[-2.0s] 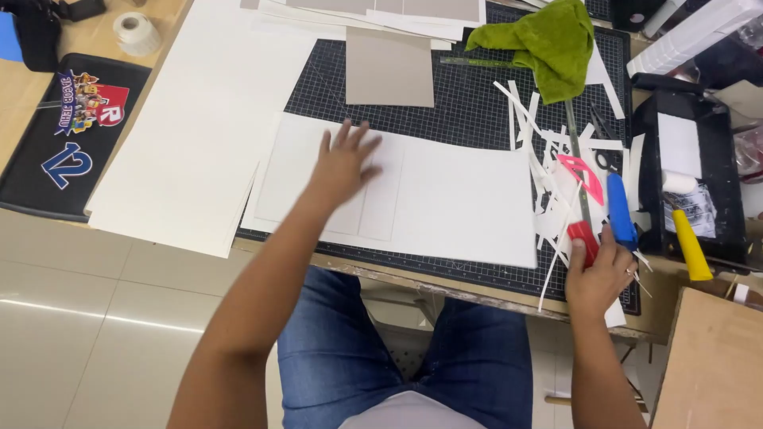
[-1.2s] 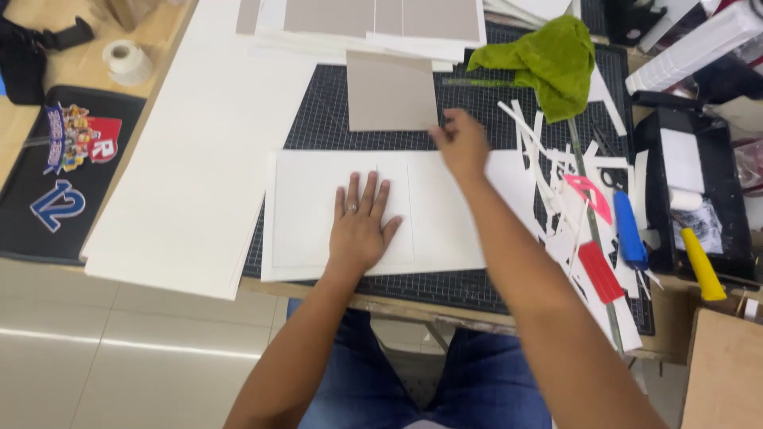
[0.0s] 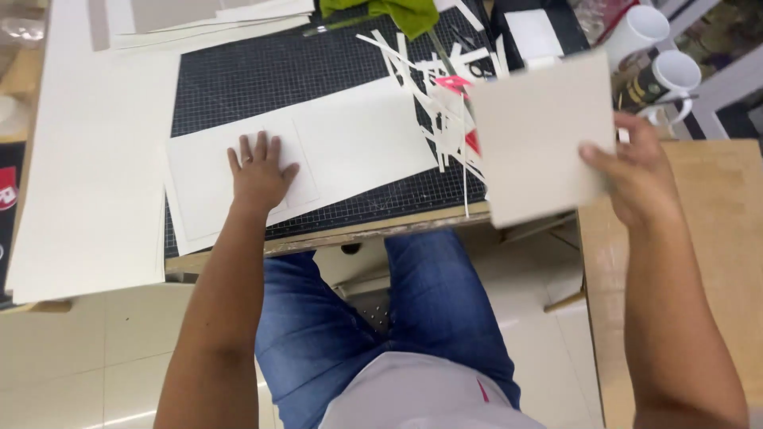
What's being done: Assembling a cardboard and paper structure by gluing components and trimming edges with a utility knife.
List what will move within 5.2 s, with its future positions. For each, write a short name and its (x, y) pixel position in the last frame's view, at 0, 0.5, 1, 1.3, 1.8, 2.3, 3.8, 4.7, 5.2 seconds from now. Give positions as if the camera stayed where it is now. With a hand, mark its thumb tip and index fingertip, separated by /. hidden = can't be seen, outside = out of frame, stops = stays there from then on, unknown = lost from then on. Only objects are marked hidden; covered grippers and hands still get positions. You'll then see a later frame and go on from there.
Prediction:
grey and white cardboard square: (546, 138) (363, 146) (347, 142) (346, 141) (349, 141) (347, 142) (698, 237) (660, 239) (662, 236)
left hand: (296, 165)/(276, 139) (305, 160)/(295, 138) (310, 162)/(299, 141) (310, 161)/(298, 140) (310, 160)/(300, 140) (310, 163)/(299, 142) (664, 246)/(616, 187) (614, 243)/(554, 211) (551, 147)/(558, 138)
right hand: (584, 149)/(608, 113) (385, 151)/(406, 109) (367, 146)/(385, 111) (366, 147)/(385, 111) (370, 147)/(388, 113) (368, 149)/(386, 114) (720, 255)/(741, 235) (692, 251)/(734, 239) (548, 110)/(563, 87)

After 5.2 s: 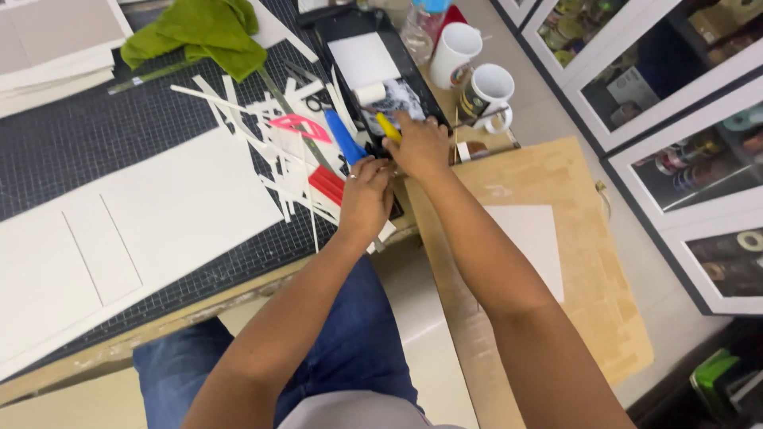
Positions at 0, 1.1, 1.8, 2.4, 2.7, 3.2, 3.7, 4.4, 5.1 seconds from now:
glue roller with yellow handle: (385, 123) (407, 103) (409, 80) (406, 74) (409, 81) (600, 249) (575, 325) (572, 258) (547, 252)
left hand: (391, 182)/(394, 173) (386, 192)/(387, 184) (385, 195)/(385, 189) (383, 192)/(386, 188) (384, 192)/(385, 187) (455, 279)/(423, 257) (472, 268)/(447, 253) stops
right hand: (386, 143)/(397, 118) (416, 107)/(417, 102) (418, 84)/(417, 77) (412, 78)/(410, 71) (417, 88)/(417, 81) (608, 278)/(614, 258) (590, 353)/(583, 330) (582, 284)/(579, 261) (553, 275)/(552, 253)

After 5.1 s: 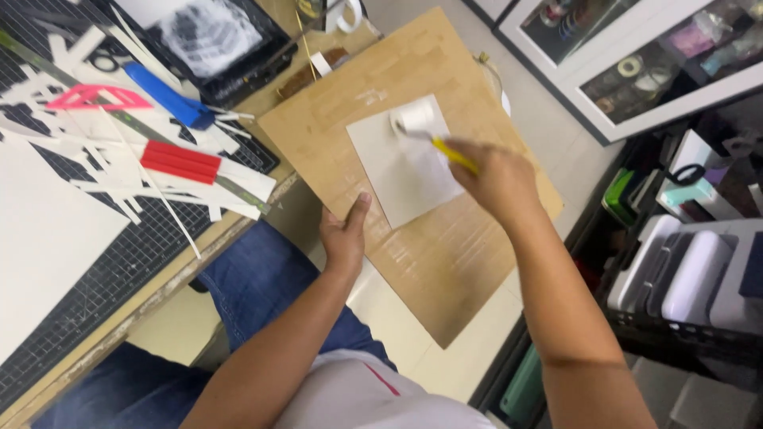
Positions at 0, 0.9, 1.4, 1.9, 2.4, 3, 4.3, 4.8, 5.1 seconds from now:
glue roller with yellow handle: (440, 144) (426, 166) (397, 156) (385, 152) (384, 152) (521, 175) (490, 183) (469, 93) (410, 95)
left hand: (370, 193)/(346, 184) (369, 192)/(350, 182) (362, 189)/(349, 184) (361, 191)/(351, 186) (355, 189)/(353, 191) stops
right hand: (453, 167)/(446, 144) (442, 193)/(434, 170) (416, 184)/(405, 159) (405, 183)/(394, 158) (403, 181)/(395, 158) (552, 183)/(535, 168) (518, 192)/(499, 174) (501, 96)/(485, 80) (440, 98)/(427, 85)

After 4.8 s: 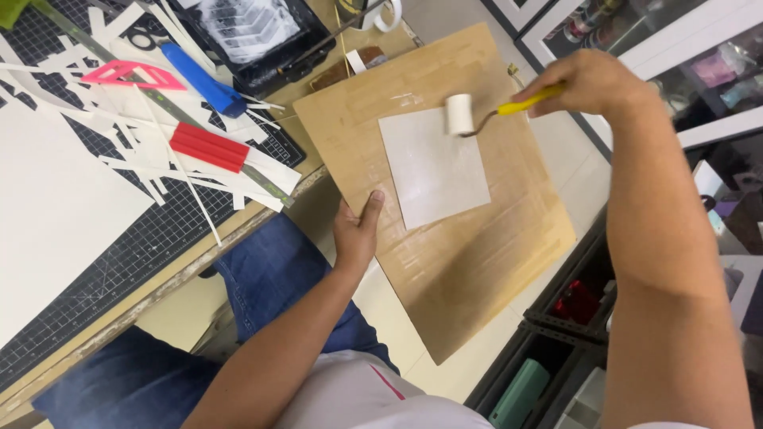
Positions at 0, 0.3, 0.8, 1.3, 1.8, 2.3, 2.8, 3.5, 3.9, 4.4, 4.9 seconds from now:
grey and white cardboard square: (434, 167) (434, 167) (434, 167) (434, 167) (434, 167) (434, 167) (434, 167) (434, 167) (434, 167) (432, 168) (449, 168)
glue roller with yellow handle: (503, 110) (446, 107) (496, 106) (475, 156) (456, 148) (425, 155) (415, 158) (275, 34) (250, 59) stops
left hand: (378, 195)/(366, 182) (377, 196)/(366, 186) (376, 195)/(364, 182) (380, 192)/(366, 181) (379, 190)/(367, 184) (375, 189)/(368, 187) (369, 192)/(363, 188) (361, 200)/(358, 190) (354, 230)/(332, 195) (428, 225)/(392, 189) (396, 202)/(370, 168)
right hand: (533, 115)/(518, 98) (474, 112)/(461, 98) (527, 111)/(510, 93) (477, 180)/(480, 158) (460, 172)/(463, 150) (431, 181)/(433, 159) (421, 184)/(423, 161) (292, 57)/(281, 27) (285, 71)/(292, 45) (492, 190)/(488, 176) (522, 190)/(515, 167)

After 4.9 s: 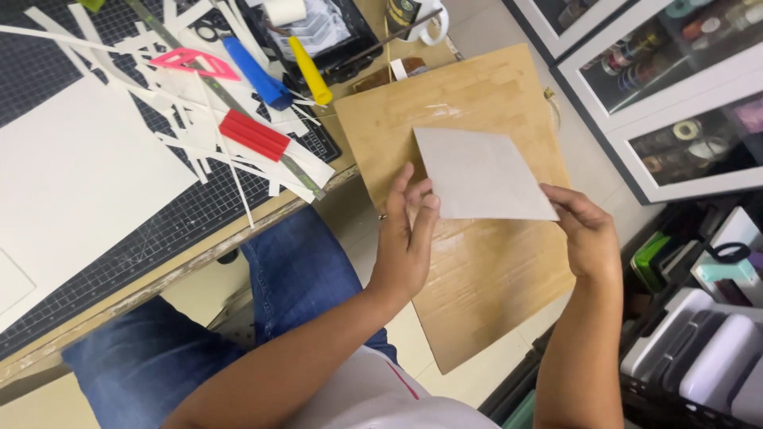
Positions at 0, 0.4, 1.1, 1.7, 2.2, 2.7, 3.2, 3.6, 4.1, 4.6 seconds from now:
grey and white cardboard square: (482, 176) (496, 160) (486, 159) (50, 159) (13, 192) (8, 192) (6, 193) (6, 191) stops
left hand: (430, 201)/(406, 168) (458, 205)/(443, 152) (455, 211)/(442, 158) (31, 234)/outside outside outside outside outside outside outside
right hand: (550, 208)/(545, 184) (544, 180)/(555, 168) (529, 173)/(544, 159) (214, 154)/(208, 111) (128, 173)/(116, 140) (118, 177)/(106, 144) (120, 176)/(107, 144) (121, 175)/(108, 143) stops

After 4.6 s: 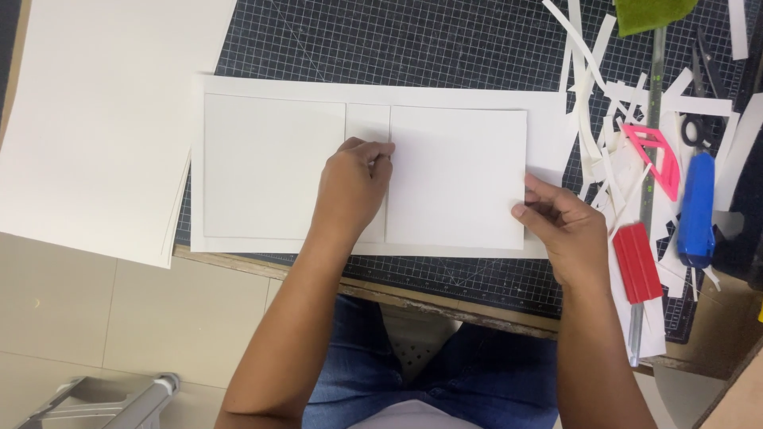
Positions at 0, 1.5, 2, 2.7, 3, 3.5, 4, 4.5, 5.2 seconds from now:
left hand: (379, 163)/(387, 150) (382, 166)/(390, 153) (381, 165)/(393, 153) (383, 164)/(391, 152) (384, 169)/(391, 155) (387, 175)/(392, 153) (385, 175)/(392, 155) (389, 139)/(393, 112) (387, 141)/(412, 80)

